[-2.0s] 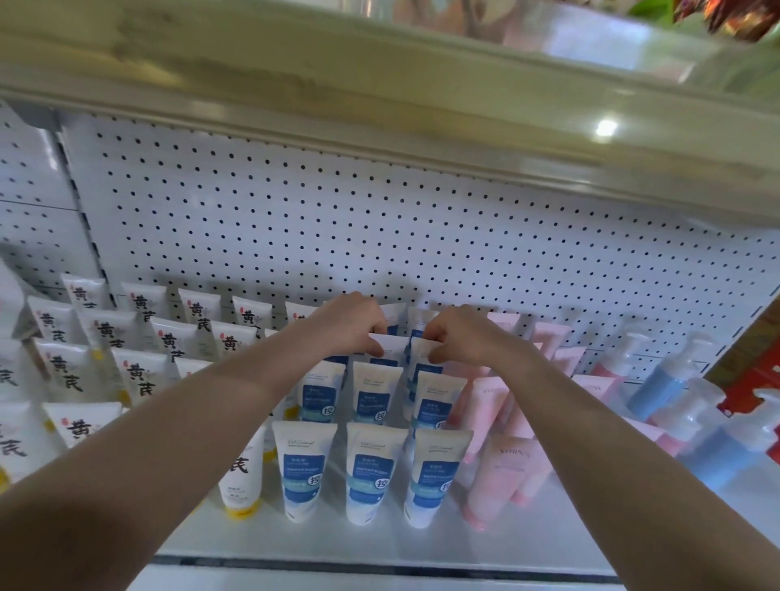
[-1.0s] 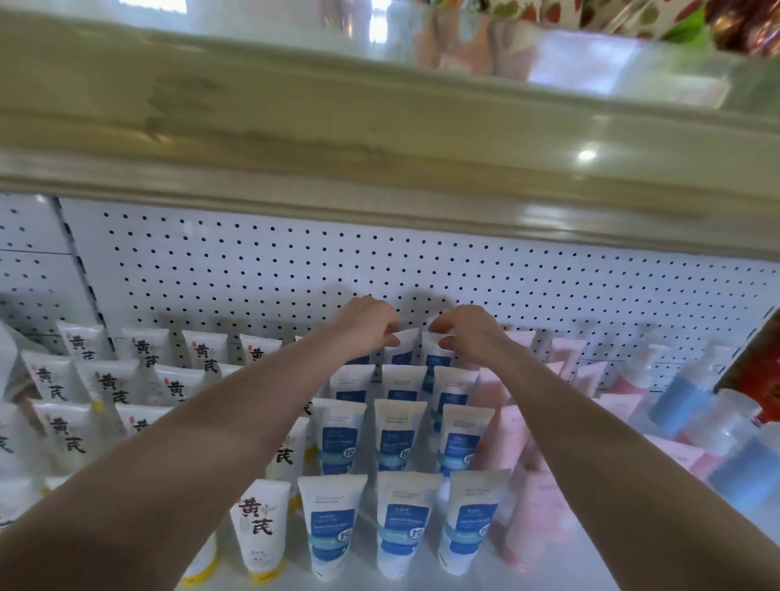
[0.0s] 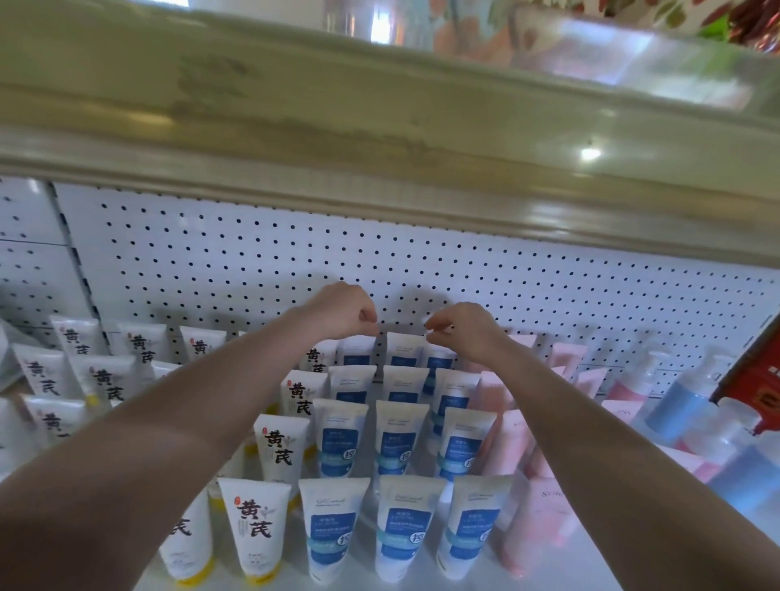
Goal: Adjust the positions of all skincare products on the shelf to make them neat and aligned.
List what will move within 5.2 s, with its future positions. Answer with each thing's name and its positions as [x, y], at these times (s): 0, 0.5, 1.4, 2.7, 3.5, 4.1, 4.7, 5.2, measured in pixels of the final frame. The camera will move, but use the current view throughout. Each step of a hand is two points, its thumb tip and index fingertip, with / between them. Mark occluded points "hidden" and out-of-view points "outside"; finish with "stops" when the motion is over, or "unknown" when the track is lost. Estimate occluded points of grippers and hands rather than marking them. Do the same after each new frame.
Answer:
pink tube: [579, 503] [579, 503] [579, 503] [579, 503] [579, 503] [579, 503] [605, 516] [616, 535]
white tube with blue label: [439, 361] [435, 365] [435, 365] [450, 355] [457, 354] stops
left hand: [380, 328]/[374, 323] [366, 343]/[358, 336] [365, 344]/[366, 334] [402, 335]/[408, 322] [466, 344]/[471, 333] [585, 430]/[577, 421] [568, 502]/[556, 501] [565, 500]/[554, 501]
right hand: [431, 334]/[427, 324] [407, 346]/[401, 339] [405, 336]/[398, 334] [459, 351]/[450, 348] [497, 344]/[481, 332] [585, 421]/[572, 415] [607, 481]/[637, 480] [622, 500]/[625, 483]

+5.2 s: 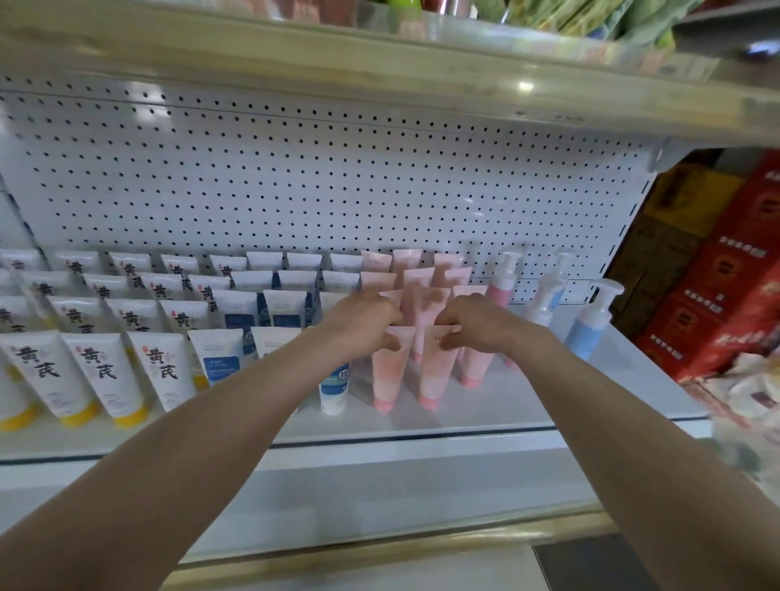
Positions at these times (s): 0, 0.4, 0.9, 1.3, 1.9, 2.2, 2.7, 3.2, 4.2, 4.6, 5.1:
left hand: [397, 343]/[378, 336] [413, 341]/[391, 335] [453, 341]/[443, 330] [450, 342]/[434, 336] [454, 340]/[444, 336] [459, 338]/[441, 334] [436, 282]/[442, 273] [434, 290]/[427, 291] [434, 301]/[428, 292] [430, 280]/[437, 285] [390, 304]/[376, 291]
right hand: [444, 343]/[452, 335] [438, 314]/[442, 319] [487, 327]/[478, 307] [492, 333]/[491, 326] [499, 343]/[495, 337] [485, 299]/[499, 312] [484, 284]/[467, 276] [474, 289]/[462, 290] [489, 294]/[486, 298] [469, 294]/[473, 294] [434, 300]/[432, 297]

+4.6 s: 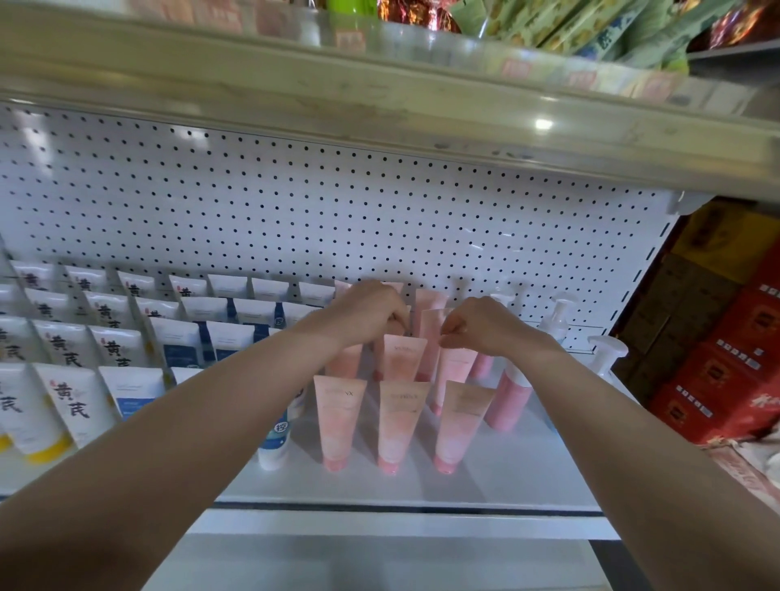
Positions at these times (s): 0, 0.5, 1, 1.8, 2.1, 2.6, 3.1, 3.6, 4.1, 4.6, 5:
pink tube: [388, 322] [388, 322] [388, 322] [397, 322] stops
pink tube: [430, 331] [430, 331] [430, 331] [430, 331] [438, 328] [445, 326] [447, 328] [443, 339] stops
left hand: [397, 323]/[405, 329] [349, 346]/[328, 333] [354, 348]/[333, 339] [394, 305]/[392, 303] [388, 314]/[379, 312] [401, 314]/[401, 317] [394, 319]/[403, 313] [390, 309]/[403, 313] [359, 314]/[357, 306] [347, 322]/[334, 311] [347, 295]/[339, 303]
right hand: [443, 341]/[449, 341] [399, 347]/[399, 342] [397, 343]/[397, 341] [452, 309]/[438, 300] [450, 316]/[434, 316] [459, 322]/[453, 323] [460, 322]/[448, 320] [443, 305]/[432, 298] [409, 308]/[399, 300] [400, 309]/[392, 301] [397, 294]/[389, 294]

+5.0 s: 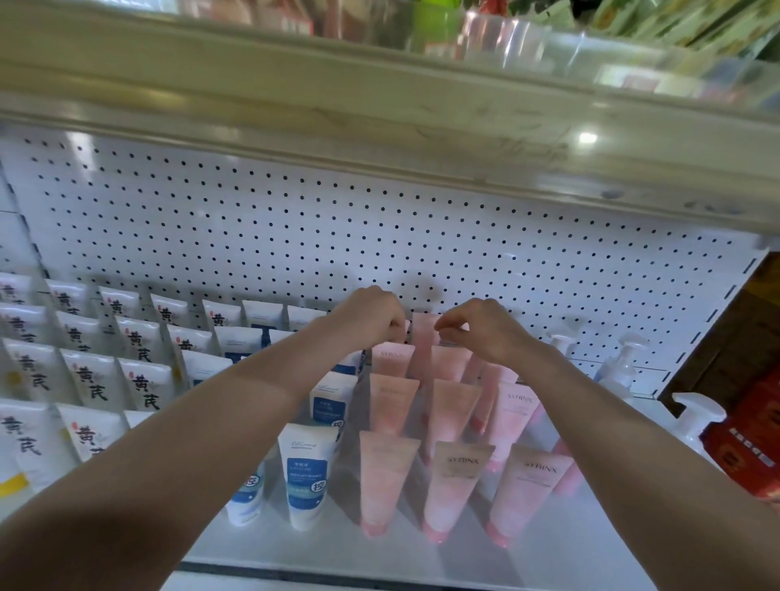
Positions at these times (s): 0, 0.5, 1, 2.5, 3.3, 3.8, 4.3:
pink tube: [423, 338] [423, 338] [424, 343] [437, 338] [438, 339] [440, 340] [445, 338]
left hand: [390, 330]/[382, 339] [386, 309]/[395, 303] [380, 315]/[382, 318] [429, 318]/[433, 318] [432, 322]/[444, 316] [433, 327]/[444, 324] [440, 329]/[448, 325]
right hand: [446, 331]/[437, 330] [437, 310]/[421, 295] [440, 321]/[425, 320] [490, 329]/[473, 329] [502, 340]/[488, 341] stops

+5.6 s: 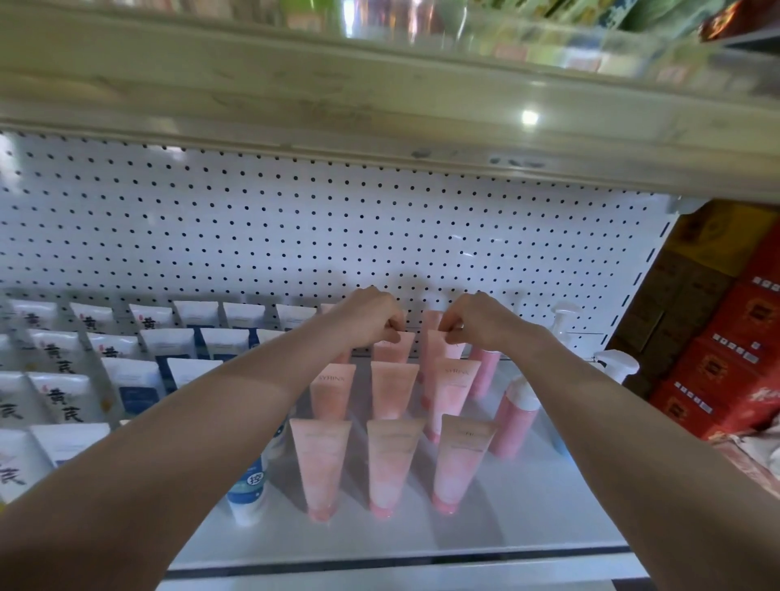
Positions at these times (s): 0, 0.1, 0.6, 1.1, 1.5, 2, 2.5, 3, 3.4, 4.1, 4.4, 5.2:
pink tube: [390, 467] [390, 467] [390, 467] [390, 467] [390, 467] [395, 474] [403, 476] [401, 468] [400, 460] stops
blue pump bottle: [613, 369] [613, 369] [613, 369] [613, 369] [613, 369] [613, 369] [613, 369] [613, 369] [613, 369] [613, 369] [613, 369] [579, 407]
left hand: [395, 336]/[397, 335] [396, 333]/[400, 330] [413, 369]/[407, 363] [405, 364]/[410, 356] [429, 404]/[409, 401] [396, 450]/[377, 440] [389, 440]/[398, 403] [319, 447]/[311, 450] [368, 422]/[374, 410] [582, 447]/[588, 392] [565, 502]/[528, 439] [533, 450]/[499, 423]
right hand: [453, 337]/[443, 333] [451, 337]/[441, 327] [454, 367]/[450, 360] [456, 364]/[447, 355] [443, 386]/[466, 403] [482, 444]/[505, 445] [447, 432]/[445, 407] [417, 430]/[411, 416] [427, 419]/[422, 415] [618, 433]/[591, 418] [618, 472]/[605, 454] [581, 454]/[587, 437]

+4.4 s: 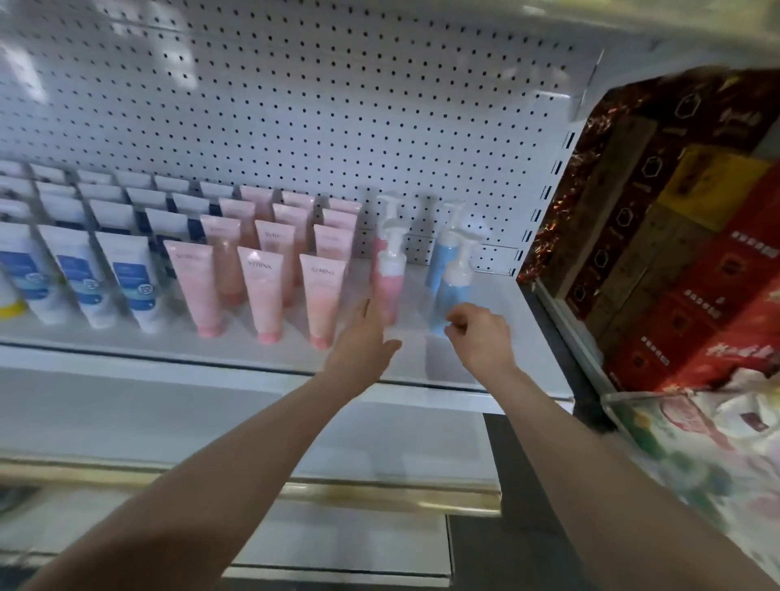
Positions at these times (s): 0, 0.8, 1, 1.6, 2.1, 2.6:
left hand: [398, 341]/[379, 293] [400, 316]/[376, 294] [395, 313]/[374, 295] [379, 308]/[378, 302] stops
right hand: [452, 327]/[450, 317] [441, 323]/[453, 313] [438, 324]/[453, 312] [430, 318]/[454, 308] stops

